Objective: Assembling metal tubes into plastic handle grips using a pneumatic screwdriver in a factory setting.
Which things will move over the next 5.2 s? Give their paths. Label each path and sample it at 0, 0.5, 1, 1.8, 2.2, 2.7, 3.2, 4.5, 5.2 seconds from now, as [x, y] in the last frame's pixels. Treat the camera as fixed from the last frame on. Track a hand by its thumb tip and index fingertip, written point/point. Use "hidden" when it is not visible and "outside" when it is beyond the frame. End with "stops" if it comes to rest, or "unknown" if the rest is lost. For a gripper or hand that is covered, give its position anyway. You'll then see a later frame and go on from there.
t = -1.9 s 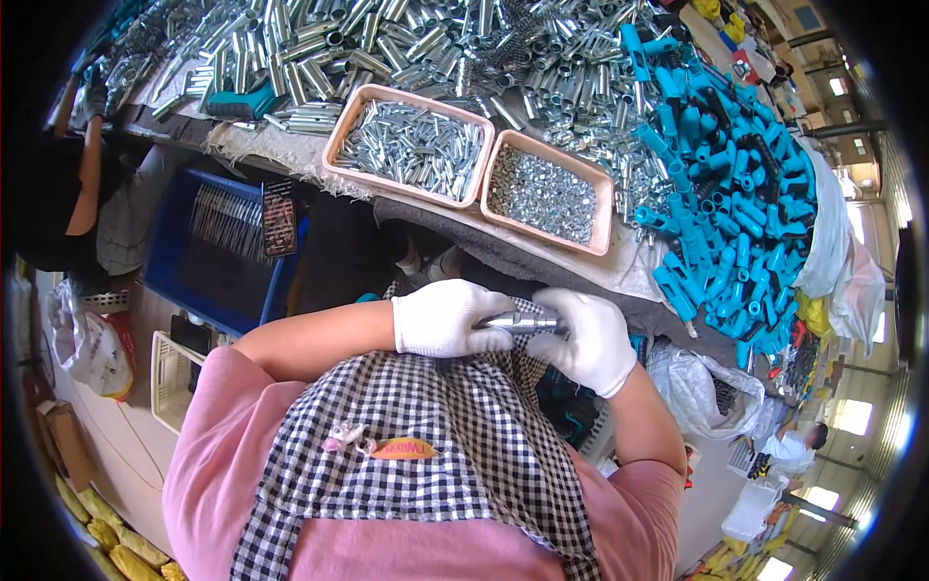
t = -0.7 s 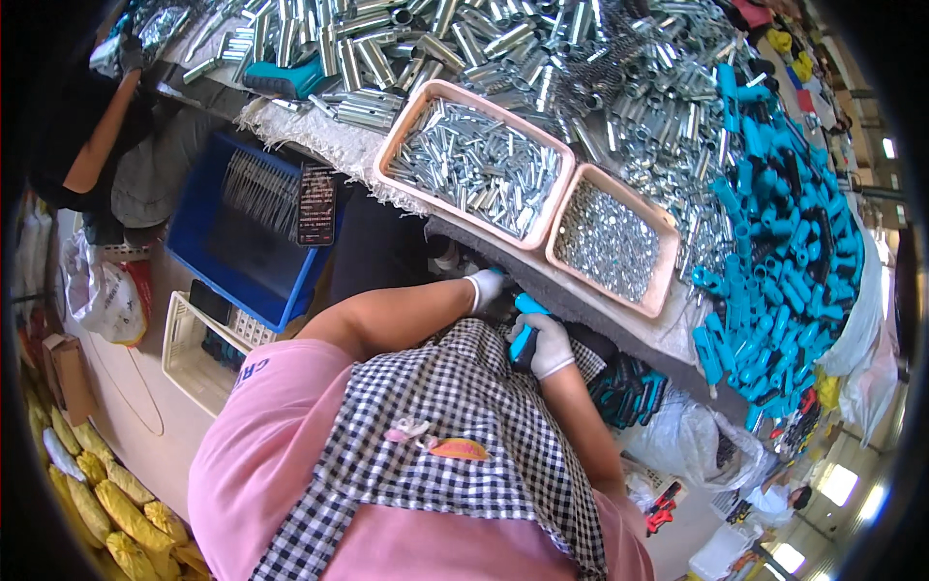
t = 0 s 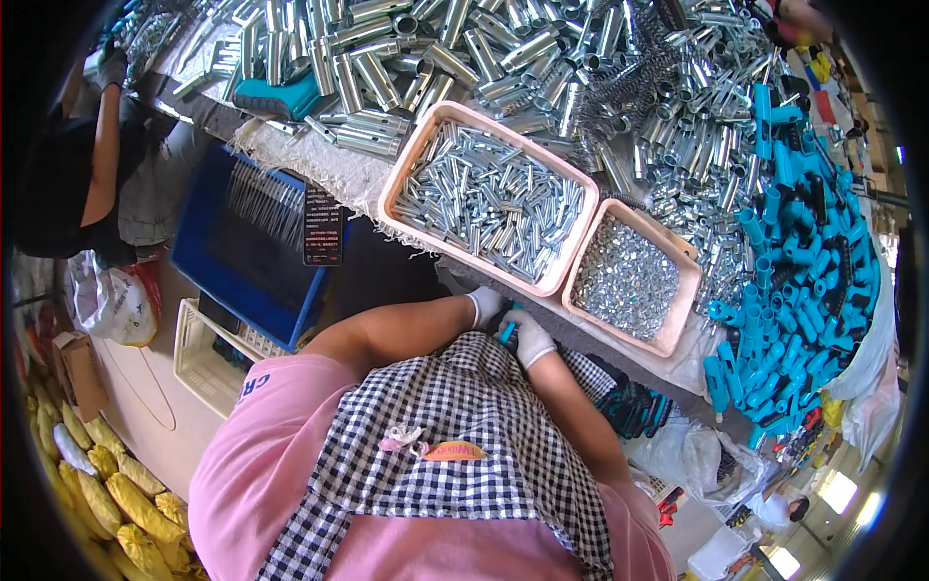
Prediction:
teal and black pistol-grip tool with metal barrel: [509, 330] [514, 325] [513, 334] [512, 356] [607, 455] [591, 505] hidden hidden hidden
slotted metal tube: hidden hidden hidden hidden hidden hidden hidden [698, 223] [564, 380]
narrow metal inner tube: hidden hidden hidden hidden hidden hidden hidden outside [578, 383]
left hand: [511, 324]/[518, 314] [511, 305]/[519, 299] [504, 303]/[506, 289] [494, 249]/[513, 259] [562, 344]/[560, 357] [528, 363]/[526, 349] [536, 389]/[535, 365] outside [571, 361]/[611, 387]
right hand: [515, 314]/[512, 319] [513, 299]/[506, 301] [491, 263]/[484, 263] [534, 404]/[520, 375] [612, 499]/[627, 463] [599, 502]/[596, 505] [562, 469]/[566, 468] [693, 233]/[699, 211] [541, 377]/[557, 343]

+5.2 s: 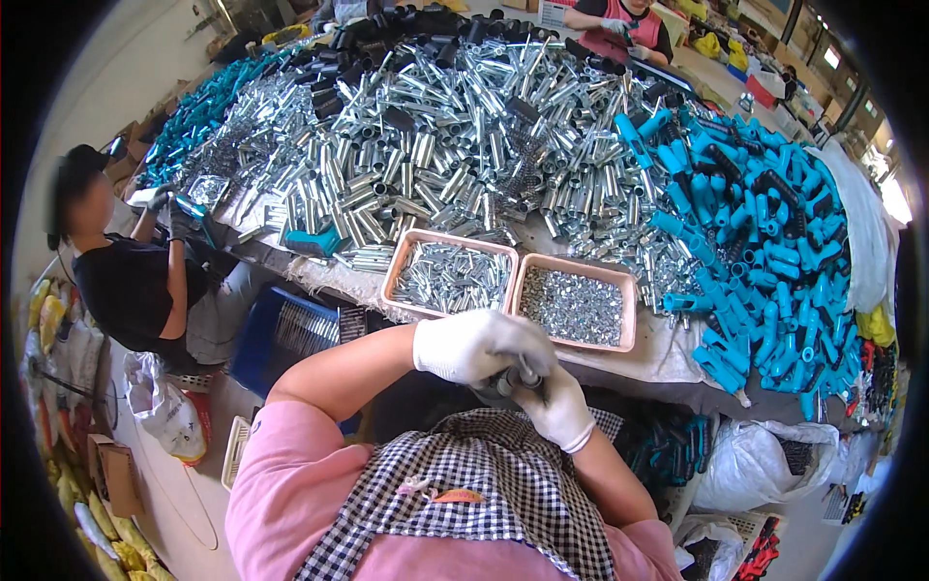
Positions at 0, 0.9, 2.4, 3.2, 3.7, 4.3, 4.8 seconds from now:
slotted metal tube: [523, 381] [576, 359] [576, 366] [538, 405] [471, 399] [502, 379] [496, 382]
narrow metal inner tube: [520, 366] [557, 318] [567, 328] hidden hidden hidden hidden
left hand: [509, 352]/[546, 359] [502, 216]/[507, 198] [522, 216]/[498, 193] [513, 423]/[523, 395] [449, 401]/[442, 353] [365, 345]/[367, 346] [368, 339]/[369, 339]
right hand: [511, 391]/[520, 367] [598, 358]/[585, 350] [591, 373]/[570, 352] [535, 408]/[539, 363] [488, 415]/[491, 393] [510, 398]/[511, 388] [503, 402]/[505, 391]

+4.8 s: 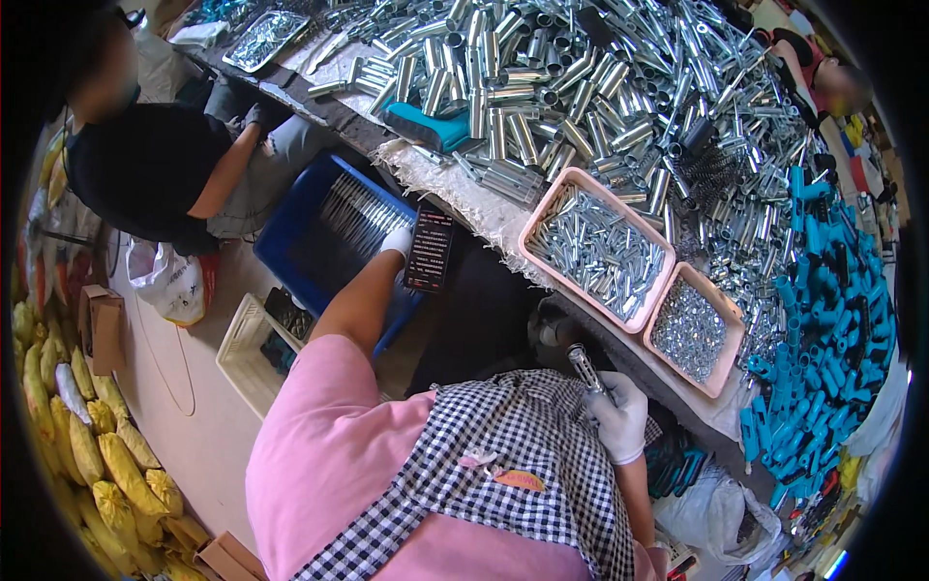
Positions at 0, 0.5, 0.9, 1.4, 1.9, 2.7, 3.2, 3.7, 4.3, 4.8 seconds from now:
slotted metal tube: [586, 370] [565, 376] [570, 392] [590, 402] [594, 403] [580, 390] [629, 400] [697, 433] [662, 418] [627, 422]
thin metal rod: hidden [338, 242] [460, 302] [557, 355] [570, 377] hidden hidden hidden hidden hidden
teal plastic sleeve: [761, 365] [761, 365] [761, 365] [761, 365] [761, 365] [761, 365] [761, 365] [764, 366] [664, 378] [599, 401]
left hand: [413, 236]/[412, 235] [372, 232]/[366, 235] [451, 260]/[444, 254] [557, 330]/[553, 333] [566, 353]/[569, 363] [554, 351]/[556, 357] [626, 368]/[624, 372] [744, 374]/[763, 348] [643, 371]/[675, 350] [575, 408]/[603, 383]
right hand: [589, 396]/[591, 382] [581, 403]/[584, 383] [571, 409]/[582, 389] [586, 416]/[603, 401] [597, 420]/[609, 403] [575, 407]/[591, 386] [618, 416]/[640, 401] [685, 444]/[698, 440] [654, 432]/[670, 421] [598, 432]/[621, 399]

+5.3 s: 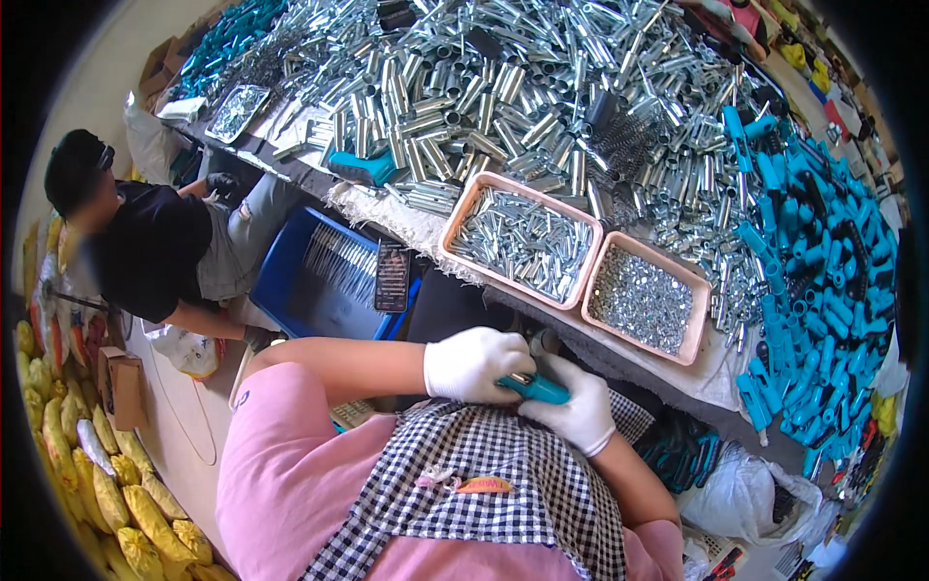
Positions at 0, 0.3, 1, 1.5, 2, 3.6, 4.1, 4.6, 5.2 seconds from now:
teal plastic sleeve: [537, 388] [547, 349] [563, 377] [558, 410] [566, 410] [604, 389] [578, 407] [581, 407] [605, 416]
left hand: [508, 394]/[526, 368] [513, 333]/[540, 303] [550, 367]/[551, 359] [532, 401]/[530, 389] [541, 418]/[558, 380] [636, 297]/[643, 287] [560, 398]/[564, 384] [566, 394]/[572, 382] [581, 389]/[605, 382]
right hand: [526, 406]/[543, 364] [544, 381]/[558, 355] [545, 387]/[565, 362] [539, 415]/[557, 391] [559, 423]/[574, 394] [612, 429]/[625, 397] [578, 423]/[593, 393] [581, 430]/[598, 399] [596, 436]/[629, 380]

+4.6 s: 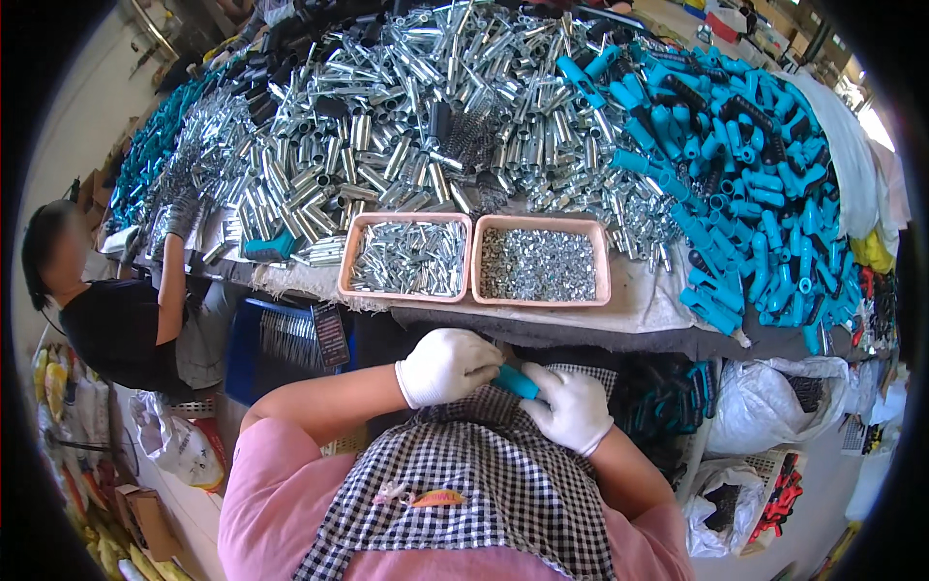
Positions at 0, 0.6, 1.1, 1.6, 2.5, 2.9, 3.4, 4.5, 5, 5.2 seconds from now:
slotted metal tube: hidden hidden [588, 401] [567, 400] hidden hidden [550, 388] [439, 400] hidden hidden
teal plastic sleeve: [515, 382] [542, 382] [576, 332] [546, 323] [518, 374] [520, 339] [529, 307] [440, 375] hidden hidden
black plastic sleeve: [440, 121] [440, 121] [440, 121] [440, 121] [440, 121] [440, 121] [429, 100] [436, 315] [448, 316] [469, 340]
dark coil spring: hidden hidden hidden hidden hidden hidden hidden hidden [456, 294] [481, 327]
left hand: [494, 374]/[497, 362] [509, 366]/[528, 350] [528, 267]/[520, 263] [504, 268]/[509, 258] [487, 379]/[499, 350] [494, 340]/[499, 309] [447, 113]/[430, 102] [452, 337]/[451, 351] [452, 347]/[441, 320] [465, 359]/[451, 332]
right hand: [527, 403]/[529, 368] [543, 404]/[552, 340] [588, 359]/[578, 328] [565, 350]/[545, 325] [523, 396]/[515, 355] [519, 360]/[520, 304] [556, 334]/[525, 312] [440, 175]/[422, 164] [465, 299]/[458, 284] [481, 341]/[465, 304]

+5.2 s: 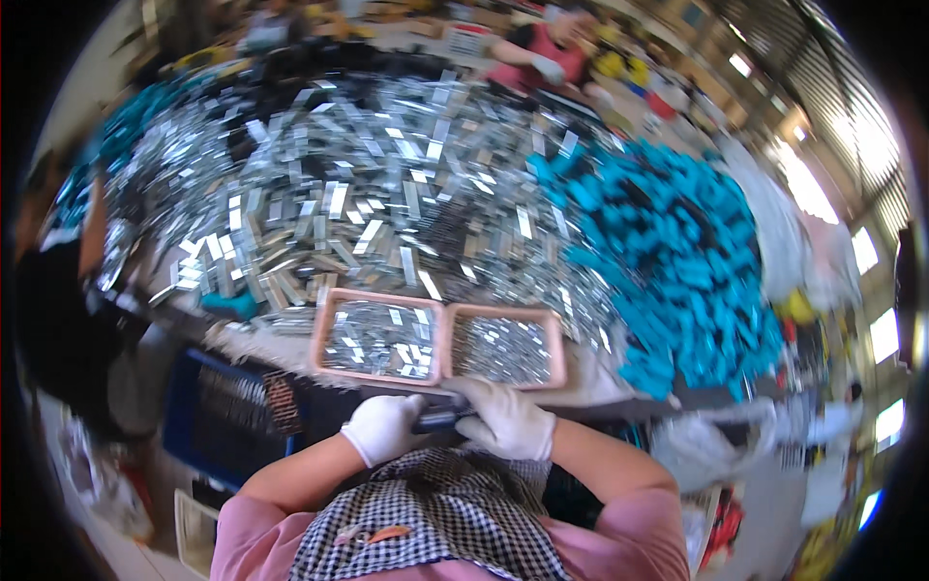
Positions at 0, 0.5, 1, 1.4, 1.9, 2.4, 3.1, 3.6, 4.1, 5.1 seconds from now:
slotted metal tube: hidden hidden hidden hidden [374, 488] [355, 442] [342, 401] [340, 351] hidden hidden
black plastic sleeve: [437, 418] [491, 409] [478, 388] [467, 396] [461, 478] [457, 463] [452, 438] [439, 426] [426, 414] [452, 473]
dark coil spring: [464, 411] [522, 398] [514, 395] [507, 391] hidden hidden hidden [459, 411] hidden hidden
teal pistol-grip handle: hidden [613, 199] [585, 197] [584, 361] [517, 485] [512, 487] [506, 475] [508, 486] [513, 437] [529, 470]
left hand: [436, 436]/[420, 412] [494, 432]/[482, 403] [487, 416]/[471, 393] [457, 415]/[444, 387] [438, 514]/[439, 497] [422, 468]/[428, 454] [419, 428]/[418, 421] [416, 394]/[420, 388] [393, 404]/[410, 386] [426, 460]/[430, 444]
right hand: [464, 423]/[450, 390] [554, 405]/[529, 353] [577, 214]/[594, 194] [584, 376]/[559, 348] [527, 477]/[508, 475] [512, 487]/[492, 460] [500, 461]/[475, 435] [502, 440]/[466, 439] [567, 408]/[557, 383] [561, 415]/[541, 383]

